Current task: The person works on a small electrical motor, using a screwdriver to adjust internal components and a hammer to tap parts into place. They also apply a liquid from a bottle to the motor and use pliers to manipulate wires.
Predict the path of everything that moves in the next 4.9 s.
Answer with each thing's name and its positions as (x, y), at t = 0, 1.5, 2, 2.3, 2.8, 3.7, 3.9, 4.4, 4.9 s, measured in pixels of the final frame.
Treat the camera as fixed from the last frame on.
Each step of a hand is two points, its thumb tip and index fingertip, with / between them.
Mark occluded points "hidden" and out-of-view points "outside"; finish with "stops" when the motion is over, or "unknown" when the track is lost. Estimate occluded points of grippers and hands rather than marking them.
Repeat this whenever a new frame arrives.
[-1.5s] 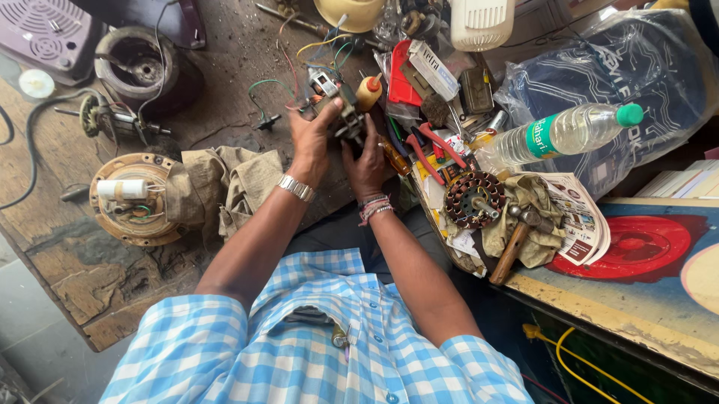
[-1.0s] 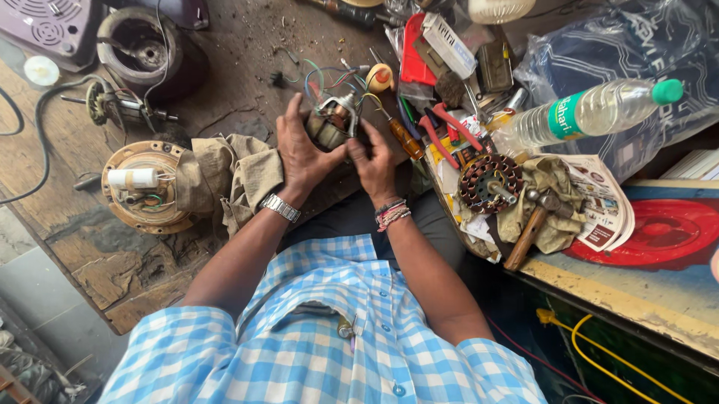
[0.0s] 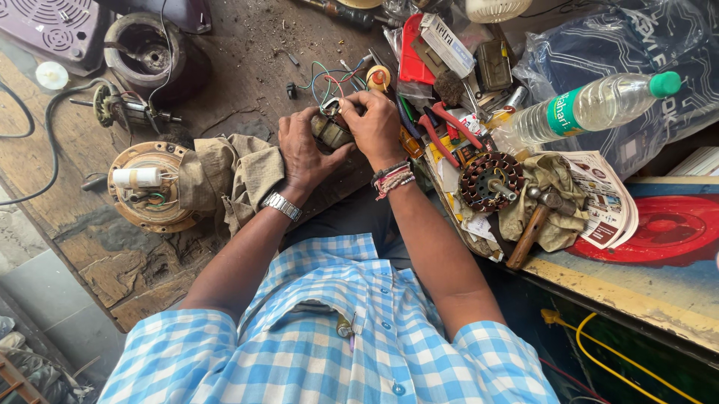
left hand: (347, 146)/(317, 109) (351, 147)/(301, 98) (351, 149)/(303, 99) (350, 149)/(304, 101) (350, 148)/(311, 102) (350, 150)/(311, 104) (350, 149)/(309, 103) (344, 145)/(302, 102) (334, 141)/(297, 96)
right hand: (340, 99)/(348, 102) (319, 115)/(319, 102) (331, 73)/(332, 76) (331, 85)/(335, 81) (354, 96)/(364, 92) (359, 94)/(371, 99) (340, 109)/(345, 126) (390, 72)/(381, 73) (372, 148)/(362, 145)

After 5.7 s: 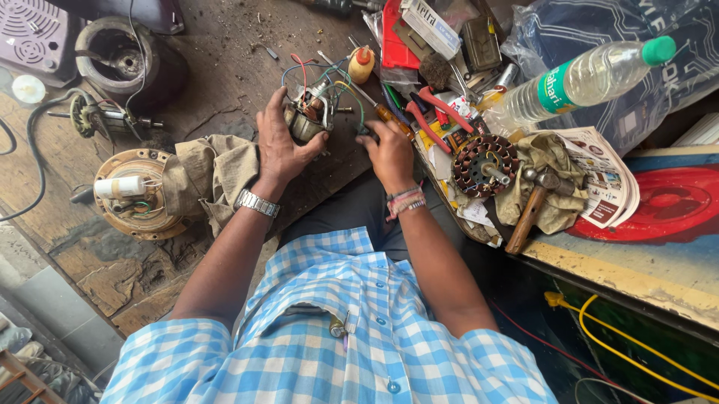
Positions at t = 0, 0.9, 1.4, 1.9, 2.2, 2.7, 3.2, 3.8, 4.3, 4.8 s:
left hand: (322, 138)/(282, 89) (325, 138)/(283, 85) (327, 139)/(281, 85) (329, 140)/(283, 88) (329, 139)/(283, 87) (330, 140)/(283, 88) (328, 140)/(282, 89) (328, 141)/(306, 80) (331, 138)/(328, 83) (330, 143)/(332, 90)
right hand: (358, 137)/(367, 123) (348, 126)/(356, 111) (348, 130)/(355, 117) (345, 126)/(352, 114) (344, 122)/(348, 107) (342, 123)/(346, 108) (343, 122)/(341, 104) (343, 119)/(340, 102) (341, 109)/(340, 94) (343, 110)/(341, 97)

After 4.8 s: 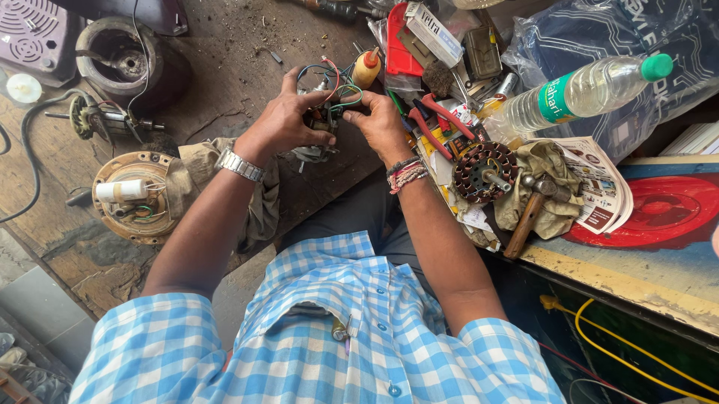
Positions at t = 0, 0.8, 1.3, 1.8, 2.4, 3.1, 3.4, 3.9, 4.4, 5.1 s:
small electric motor with coloured wires: (318, 121) (288, 107) (308, 107) stops
long thin metal bolt: hidden (341, 120) (337, 123) (331, 118) (329, 117) (326, 116) (320, 111) hidden hidden hidden
left hand: (330, 147)/(332, 94) (291, 95)/(271, 68) (301, 96)/(284, 70) stops
right hand: (343, 114)/(341, 102) (348, 122)/(352, 117) (344, 133)/(350, 133) (336, 128)/(345, 129) (338, 125)/(346, 128) (335, 121)/(339, 118) (325, 118)/(334, 115) (325, 116)/(330, 111) (322, 110)/(327, 109) (325, 106)/(331, 109)

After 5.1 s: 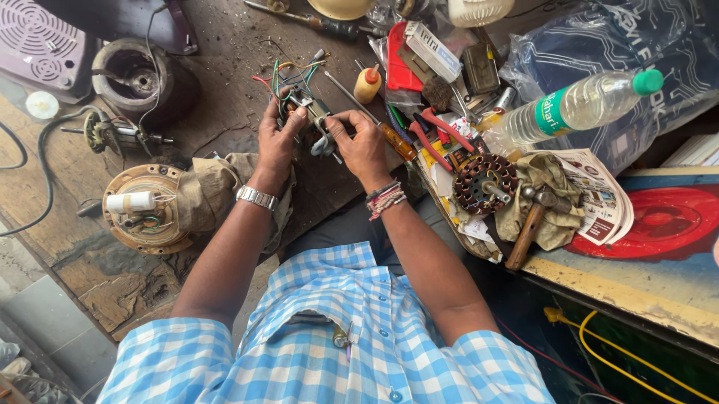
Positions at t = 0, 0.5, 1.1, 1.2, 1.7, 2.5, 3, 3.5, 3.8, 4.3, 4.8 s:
long screwdriver with amber handle: (374, 119) (374, 119) (373, 119) (373, 118) (379, 164) (375, 180) stops
right hand: (328, 120)/(334, 123) (331, 118)/(336, 121) (383, 152)/(384, 129) (384, 148)/(383, 126) (385, 181)/(398, 161) (391, 212)/(400, 195) (390, 210)/(400, 194) (394, 203)/(392, 199) (389, 209)/(406, 204) (391, 204)/(388, 204) (378, 218)/(406, 200)

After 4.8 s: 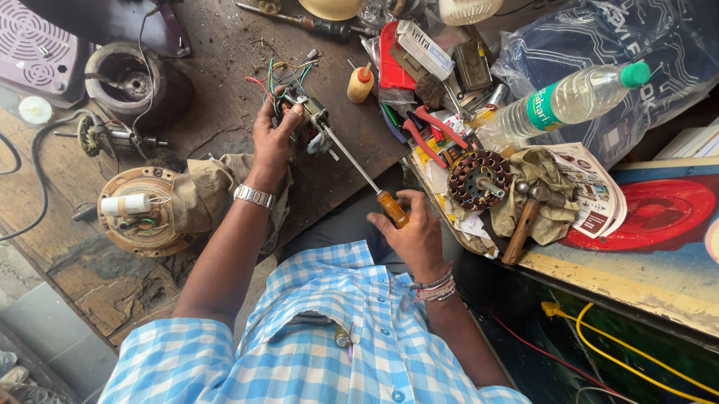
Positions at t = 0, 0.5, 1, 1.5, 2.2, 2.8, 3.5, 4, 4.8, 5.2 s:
right hand: (374, 216)/(402, 198) (390, 195)/(396, 199) (371, 213)/(386, 199) (382, 206)/(400, 201) (379, 208)/(402, 196) (382, 198)/(387, 201) (376, 198)/(379, 205) (381, 205)/(400, 189) (384, 204)/(405, 194) (386, 197)/(403, 194)

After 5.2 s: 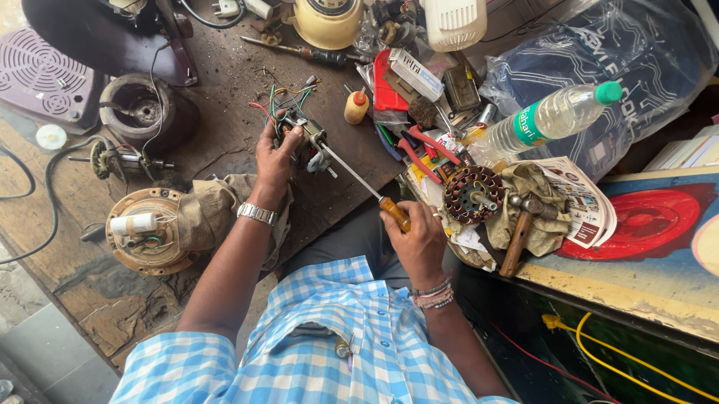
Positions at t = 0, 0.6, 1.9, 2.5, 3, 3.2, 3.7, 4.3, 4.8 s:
long screwdriver with amber handle: (366, 186) (363, 190) (370, 186) (372, 155) (336, 143) (335, 141) (373, 175) (369, 192) (362, 197)
right hand: (385, 214)/(400, 210) (380, 214)/(385, 212) (386, 213)/(401, 202) (387, 187)/(396, 165) (354, 170)/(357, 146) (353, 168)/(356, 143) (389, 204)/(396, 185) (384, 219)/(392, 202) (394, 206)/(373, 213)

